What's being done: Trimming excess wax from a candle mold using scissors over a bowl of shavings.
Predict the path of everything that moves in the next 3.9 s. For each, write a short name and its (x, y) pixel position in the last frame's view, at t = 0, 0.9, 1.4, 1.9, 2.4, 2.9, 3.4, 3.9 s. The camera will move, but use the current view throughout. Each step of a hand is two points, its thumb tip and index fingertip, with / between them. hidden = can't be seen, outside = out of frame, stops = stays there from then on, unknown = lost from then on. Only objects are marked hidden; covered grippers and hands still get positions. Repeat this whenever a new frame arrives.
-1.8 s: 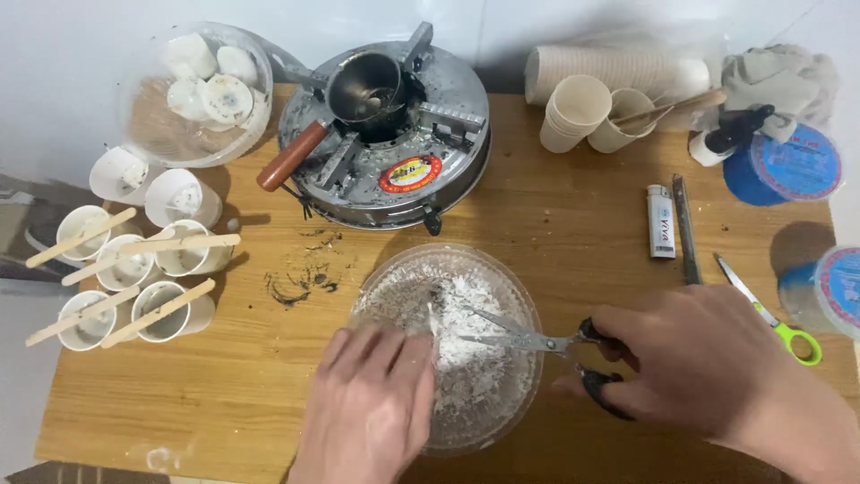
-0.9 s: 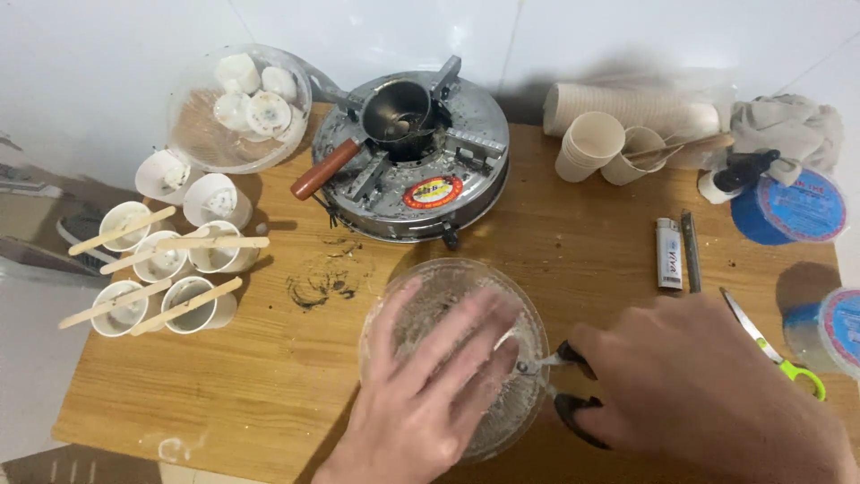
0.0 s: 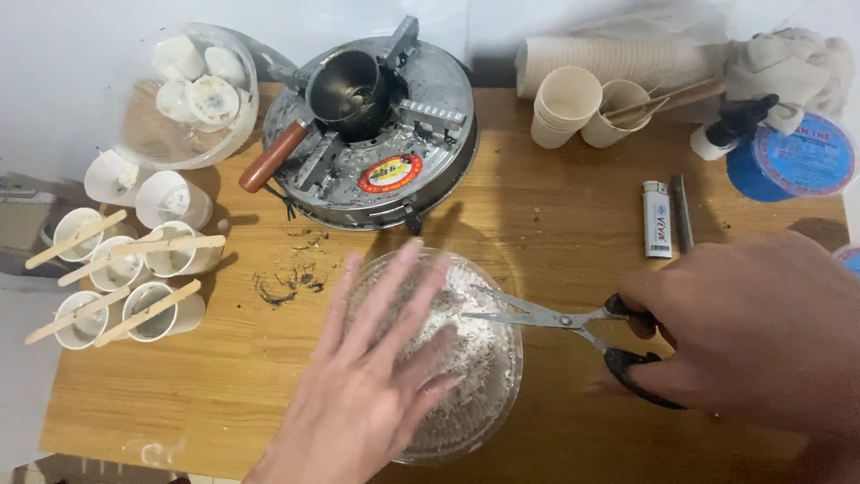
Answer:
black-handled scissors: (568, 321) (568, 314) (516, 320) (484, 305) (491, 301) (540, 359) (530, 376) (516, 373)
small white wax piece: hidden hidden hidden hidden hidden (406, 341) (415, 372) (430, 380)
left hand: (461, 379)/(451, 332) (446, 353)/(432, 320) (394, 353)/(389, 344) (368, 357)/(372, 343) (383, 333)/(383, 311) (415, 340)/(417, 312) (424, 376)/(430, 353) (444, 388)/(437, 373)
right hand: (594, 379)/(671, 336) (590, 375)/(676, 330) (582, 344)/(625, 371) (568, 321)/(567, 373) (579, 319)/(578, 359) (602, 379)/(661, 370) (568, 440)/(643, 376) (527, 422)/(608, 365)

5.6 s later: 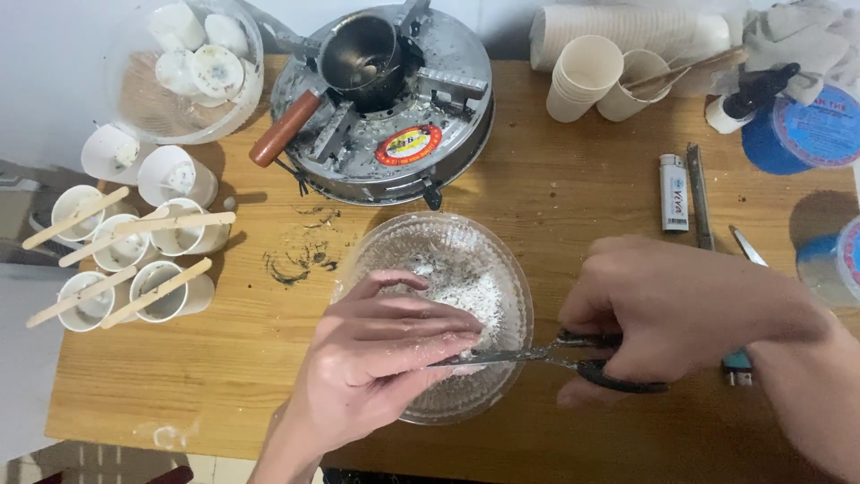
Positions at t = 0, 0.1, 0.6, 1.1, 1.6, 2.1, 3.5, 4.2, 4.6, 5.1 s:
black-handled scissors: (544, 355) (543, 356) (545, 360) (545, 357) (544, 357) (544, 356) (549, 357) (543, 363) (543, 361) (570, 354)
small white wax piece: (465, 355) (464, 353) (462, 361) (460, 362) (460, 358) (457, 360) (460, 362) (461, 370) (459, 363) (448, 361)
left hand: (464, 362)/(476, 349) (464, 363)/(470, 350) (476, 372)/(471, 360) (470, 369)/(472, 361) (473, 371)/(475, 354) (479, 375)/(471, 358) (474, 370)/(463, 361) (470, 377)/(465, 361) (472, 375)/(465, 358) (453, 364)/(459, 351)
right hand: (560, 407)/(635, 341) (561, 406)/(635, 344) (566, 425)/(641, 358) (562, 418)/(636, 357) (565, 399)/(643, 335) (569, 407)/(639, 344) (565, 409)/(646, 342) (560, 416)/(631, 359) (562, 402)/(638, 350) (595, 405)/(668, 346)

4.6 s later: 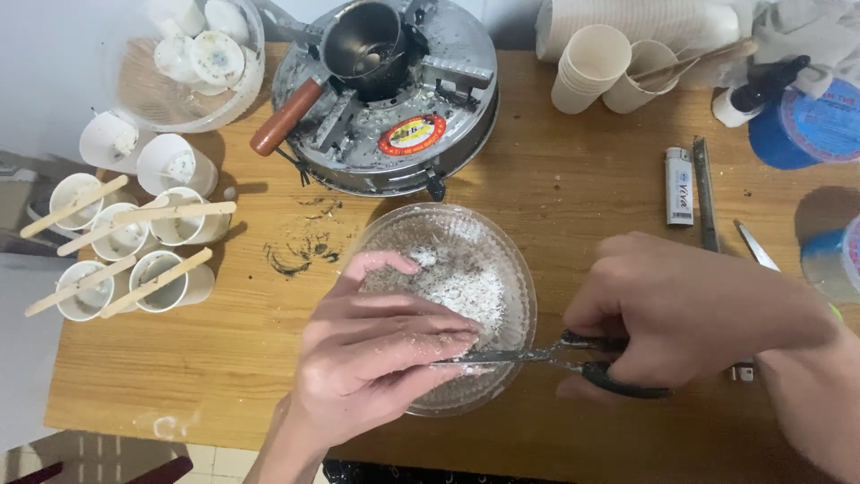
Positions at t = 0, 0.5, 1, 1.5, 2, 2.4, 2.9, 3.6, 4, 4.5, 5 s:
black-handled scissors: (546, 355) (572, 348) (568, 349) (567, 351) (568, 351) (557, 346) (559, 340) (561, 334) (554, 343) (559, 339) (561, 340)
small white wax piece: (462, 356) (452, 354) (465, 353) (471, 358) (474, 352) (472, 350) (470, 343) (455, 331) (469, 346) (468, 344) (463, 339)
left hand: (476, 368)/(469, 351) (456, 357)/(462, 344) (487, 365)/(475, 332) (488, 376)/(476, 348) (482, 362)/(478, 345) (481, 365)/(473, 351) (478, 358)/(474, 345) (461, 340)/(460, 327) (485, 360)/(481, 344) (482, 354)/(475, 333) (464, 340)/(470, 329)
right hand: (564, 396)/(641, 345) (597, 400)/(671, 341) (585, 399)/(661, 345) (590, 395)/(661, 342) (586, 396)/(672, 338) (588, 374)/(662, 336) (616, 351)/(660, 324) (584, 375)/(659, 323) (578, 380)/(653, 332) (617, 344)/(658, 319) (580, 384)/(660, 330)

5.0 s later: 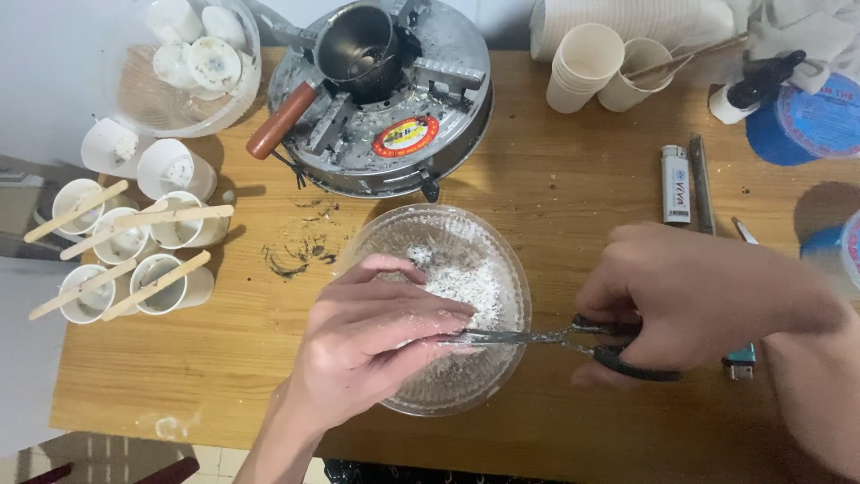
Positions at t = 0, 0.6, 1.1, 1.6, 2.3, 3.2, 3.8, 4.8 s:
black-handled scissors: (556, 337) (557, 339) (557, 338) (559, 337) (576, 332) (572, 331) (570, 359) (568, 365)
small white wax piece: (454, 337) (461, 341) (460, 340) (464, 342) (445, 340) (438, 317) (418, 276) hidden
left hand: (455, 338)/(461, 327) (477, 352)/(470, 331) (490, 357)/(470, 330) (468, 350)/(471, 337) (447, 342)/(454, 331) (447, 335)/(460, 320) (397, 327)/(442, 265) (396, 337)/(449, 258)
right hand: (575, 382)/(654, 327) (573, 384)/(656, 325) (572, 379)/(652, 327) (580, 370)/(657, 326) (603, 373)/(678, 328) (584, 357)/(658, 339) (548, 408)/(652, 388) (546, 414)/(646, 392)

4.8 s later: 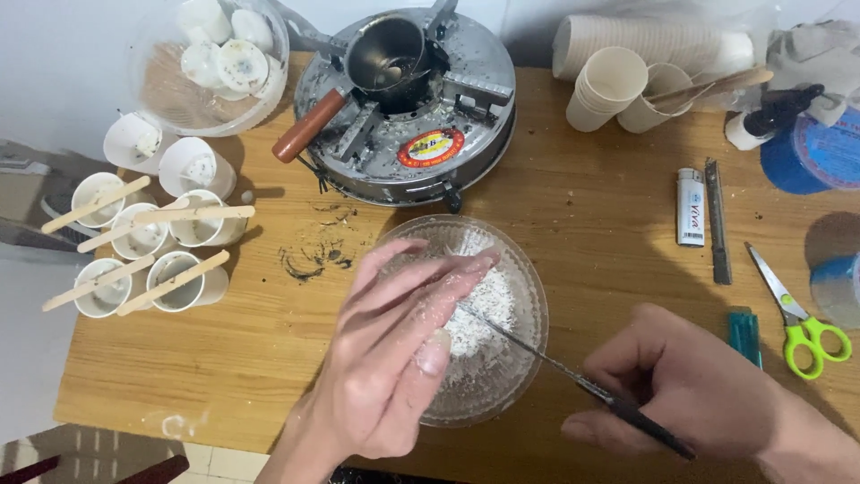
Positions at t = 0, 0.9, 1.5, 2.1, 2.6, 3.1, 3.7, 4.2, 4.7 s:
black-handled scissors: (580, 380) (533, 303) (548, 316) (565, 343) (552, 349) (545, 342) (551, 331) (561, 342) (546, 348)
left hand: (433, 349)/(482, 272) (451, 336)/(430, 320) (472, 330)/(459, 301) (472, 357)/(467, 339) (476, 359)/(479, 348) (472, 358)/(475, 340) (461, 342)/(452, 325) (454, 344)/(451, 334) (473, 356)/(467, 346)
right hand: (558, 429)/(659, 412) (620, 300)/(642, 340) (615, 336)/(669, 326) (592, 377)/(650, 337) (566, 400)/(643, 339) (581, 366)/(637, 333) (579, 365)/(637, 335) (578, 382)/(650, 347) (564, 383)/(633, 335)

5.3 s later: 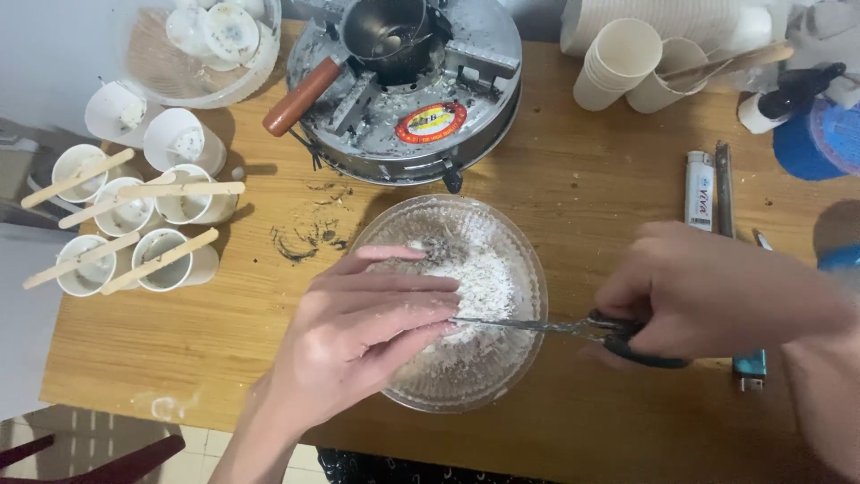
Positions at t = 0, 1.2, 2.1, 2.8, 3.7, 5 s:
black-handled scissors: (572, 328) (557, 292) (527, 311) (553, 343) (544, 323) (548, 338)
left hand: (453, 327)/(447, 320) (444, 304)/(423, 306) (444, 304)/(430, 303) (464, 347)/(470, 321) (485, 321)/(465, 284) (480, 361)/(487, 335)
right hand: (621, 343)/(672, 318) (609, 316)/(634, 293) (538, 383)/(621, 325) (575, 410)/(643, 341) (554, 379)/(635, 335) (613, 342)/(641, 329)

